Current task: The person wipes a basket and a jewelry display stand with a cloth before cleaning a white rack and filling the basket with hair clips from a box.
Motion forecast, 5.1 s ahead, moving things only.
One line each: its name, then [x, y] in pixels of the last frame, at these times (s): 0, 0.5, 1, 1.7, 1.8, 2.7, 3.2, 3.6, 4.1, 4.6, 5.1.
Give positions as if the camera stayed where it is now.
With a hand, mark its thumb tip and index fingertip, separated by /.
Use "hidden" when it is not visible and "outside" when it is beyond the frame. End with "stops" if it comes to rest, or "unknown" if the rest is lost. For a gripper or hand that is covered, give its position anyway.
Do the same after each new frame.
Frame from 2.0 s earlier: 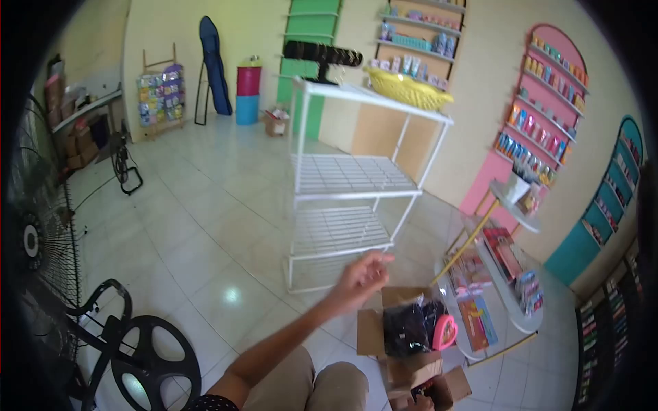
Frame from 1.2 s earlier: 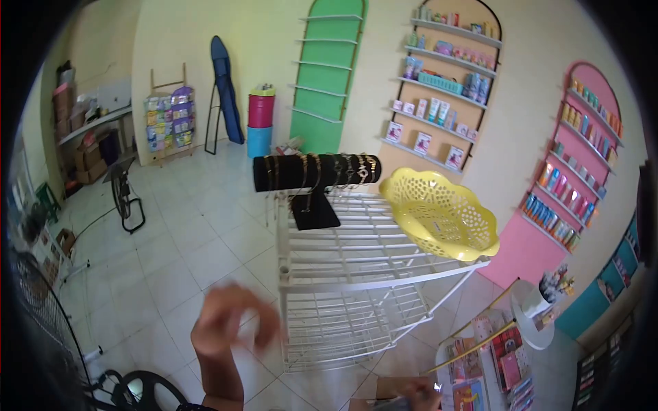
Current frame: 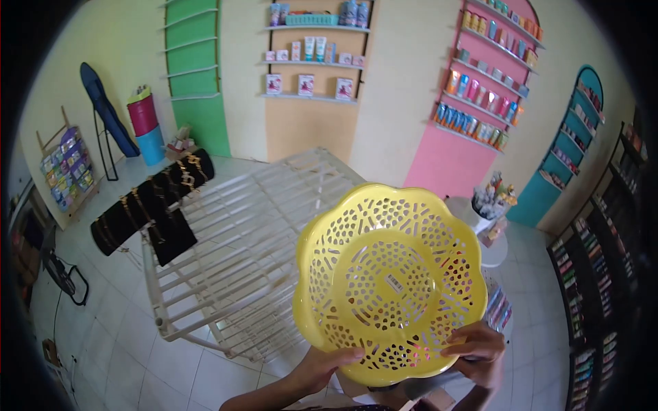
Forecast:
yellow perforated plastic basket: [391, 284] [381, 316] [365, 329] [363, 336] [361, 335] [349, 339] [345, 338] [352, 340] [344, 332] [342, 335] [352, 338]
grey cleaning cloth: [427, 385] [390, 311] [363, 313] [361, 309] [349, 310] [351, 324] [343, 345] [346, 316] [367, 314] [329, 337] [337, 323]
left hand: [353, 349]/[356, 323] [362, 373]/[357, 355] [349, 378]/[345, 358] [342, 384]/[340, 367] [339, 383]/[339, 367] [327, 385]/[326, 369] [319, 383]/[318, 367] [326, 387]/[324, 371] [328, 386]/[323, 369] [320, 384]/[316, 368] [325, 386]/[325, 369]
right hand: [451, 357]/[452, 346] [425, 311]/[434, 295] [347, 322]/[372, 300] [356, 329]/[351, 309] [346, 335]/[338, 314] [349, 345]/[337, 329] [343, 365]/[328, 357] [342, 336]/[335, 317] [360, 332]/[362, 309] [333, 355]/[319, 340] [339, 344]/[324, 330]

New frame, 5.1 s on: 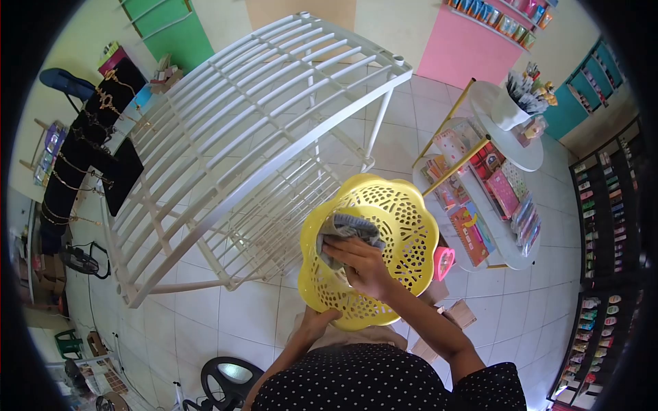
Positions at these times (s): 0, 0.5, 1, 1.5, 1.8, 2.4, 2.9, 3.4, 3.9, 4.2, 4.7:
yellow perforated plastic basket: [368, 252] [385, 267] [389, 271] [376, 273] [368, 276] [364, 269] [381, 283] [368, 288] [358, 287] [355, 283] [513, 307]
grey cleaning cloth: [347, 236] [357, 249] [372, 217] [408, 202] [393, 203] [407, 214] [425, 232] [413, 240] [408, 253] [431, 273] [527, 330]
left hand: [339, 315]/[339, 291] [348, 319]/[342, 283] [348, 324]/[347, 289] [337, 324]/[339, 296] [330, 322]/[326, 285] [331, 321]/[320, 280] [314, 283]/[322, 251] [331, 269]/[338, 236] [322, 271]/[329, 239] [317, 261]/[324, 233] [415, 264]/[392, 171]
right hand: [352, 263]/[330, 247] [357, 275]/[340, 258] [370, 254]/[357, 227] [405, 227]/[403, 194] [395, 227]/[394, 196] [410, 211]/[416, 195] [419, 225]/[417, 212] [412, 238]/[406, 221] [405, 247]/[404, 241] [444, 271]/[449, 261] [523, 296]/[546, 278]

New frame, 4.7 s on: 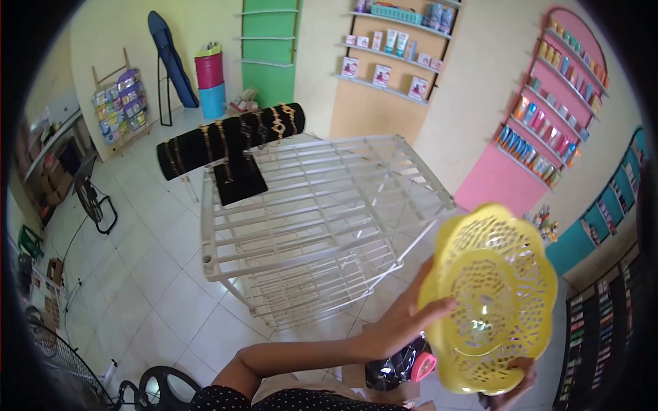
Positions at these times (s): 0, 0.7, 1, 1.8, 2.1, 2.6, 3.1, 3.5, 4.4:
yellow perforated plastic basket: [487, 300] [381, 161] [369, 162] stops
black bracelet display stand: [232, 142] [229, 145] [233, 144] [226, 148] [226, 148] [219, 152] [226, 149] [226, 151] [240, 145]
grey cleaning cloth: [496, 396] [446, 234] [465, 244] [421, 244] [283, 185] [207, 141] [212, 134] [215, 174] [297, 214]
left hand: [445, 299]/[437, 261] [185, 172]/[168, 146] [198, 160]/[187, 134] [196, 190]/[201, 180] [192, 196]/[190, 183] [213, 168]/[177, 132] [213, 167]/[195, 138] [215, 170]/[195, 142] [212, 164]/[196, 142]
right hand: [495, 369]/[515, 358] [433, 212]/[449, 203] [452, 224]/[470, 181] [440, 233]/[434, 168] [272, 176]/[283, 121] [233, 132]/[192, 115] [213, 121]/[197, 98] [211, 167]/[199, 148] [244, 214]/[275, 173]

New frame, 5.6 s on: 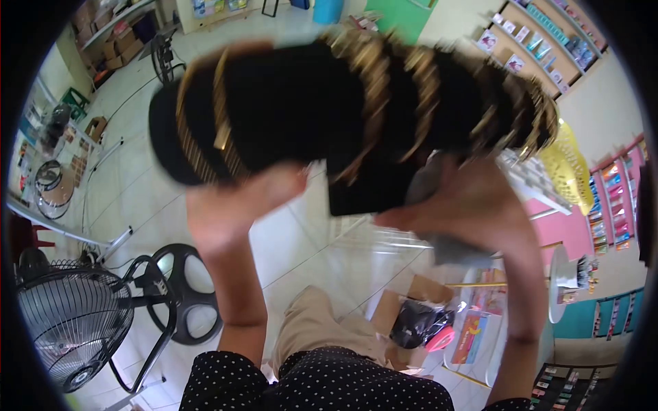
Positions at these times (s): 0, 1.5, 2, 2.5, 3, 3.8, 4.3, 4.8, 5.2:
yellow perforated plastic basket: [568, 170] [568, 170] [568, 170] [586, 197] [375, 299] [365, 277] stops
black bracelet display stand: [360, 115] [296, 257] [299, 259] [303, 269] [295, 253] stops
grey cleaning cloth: [447, 221] [344, 305] [485, 304] [558, 283] [371, 344] [422, 309] [549, 127] [539, 128] [554, 128]
left hand: [299, 175]/[261, 68] [274, 270]/[270, 246] [288, 271]/[276, 251] [315, 294]/[311, 272] [315, 296]/[312, 277] [429, 295]/[427, 291] [484, 162]/[478, 143] [485, 168]/[478, 156] [485, 164]/[475, 152]
right hand: [398, 232]/[407, 200] [337, 298]/[347, 290] [495, 291]/[500, 290] [577, 264]/[587, 258] [375, 335]/[376, 331] [429, 294]/[425, 290] [548, 133]/[557, 123] [536, 132]/[533, 119] [558, 117]/[558, 118]

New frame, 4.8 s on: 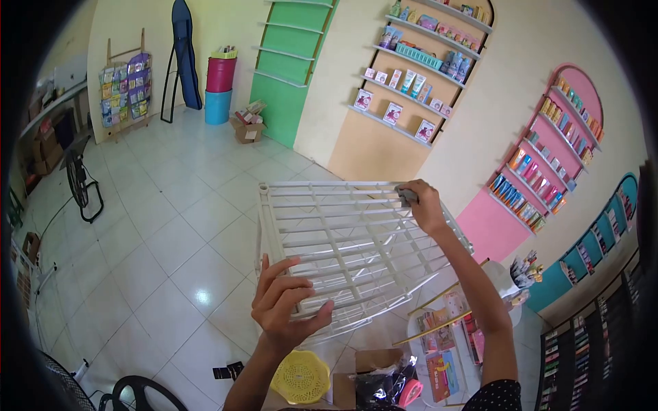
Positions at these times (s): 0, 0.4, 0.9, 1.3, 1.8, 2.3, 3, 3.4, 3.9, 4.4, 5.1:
grey cleaning cloth: [408, 195] [423, 190] [474, 161] [469, 201] [499, 232] [433, 198] [433, 208] [431, 210] [424, 206] [327, 202] [321, 202]
right hand: [406, 201]/[398, 190] [424, 177]/[426, 176] [479, 161]/[481, 167] [488, 185]/[481, 184] [515, 210]/[503, 209] [434, 214]/[437, 212] [431, 206]/[433, 217] [420, 209]/[423, 217] [423, 204]/[421, 216] [321, 228]/[314, 207] [323, 251]/[308, 225]

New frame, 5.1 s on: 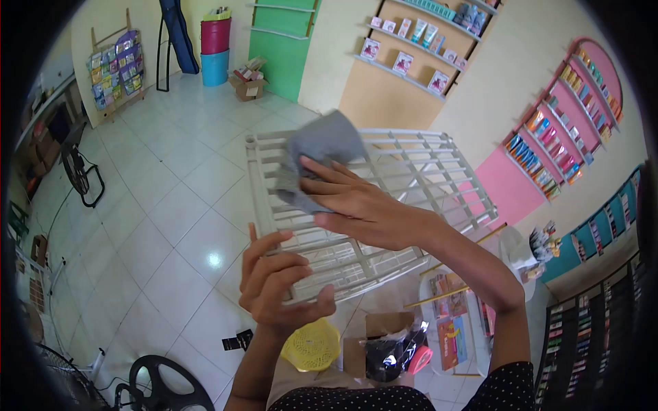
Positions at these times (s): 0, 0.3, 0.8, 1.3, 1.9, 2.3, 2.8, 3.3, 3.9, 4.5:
grey cleaning cloth: [320, 156] [366, 170] [530, 310] [409, 233] [410, 261] [412, 244] [411, 248] [327, 274] [351, 262] [347, 243]
left hand: [332, 280]/[309, 273] [323, 280]/[290, 267] [322, 285]/[290, 265] [300, 283]/[278, 267] [262, 273]/[257, 258] [269, 275]/[260, 258] [283, 274]/[272, 261] [313, 278]/[285, 262] [300, 281]/[279, 265] [308, 272]/[280, 261]
right hand: [324, 218]/[306, 185] [425, 229]/[408, 203] [559, 313]/[561, 293] [396, 225]/[397, 221] [410, 218]/[408, 217] [403, 218]/[402, 215] [401, 222]/[400, 214] [271, 275]/[264, 266] [322, 274]/[318, 259] [337, 251]/[342, 234]

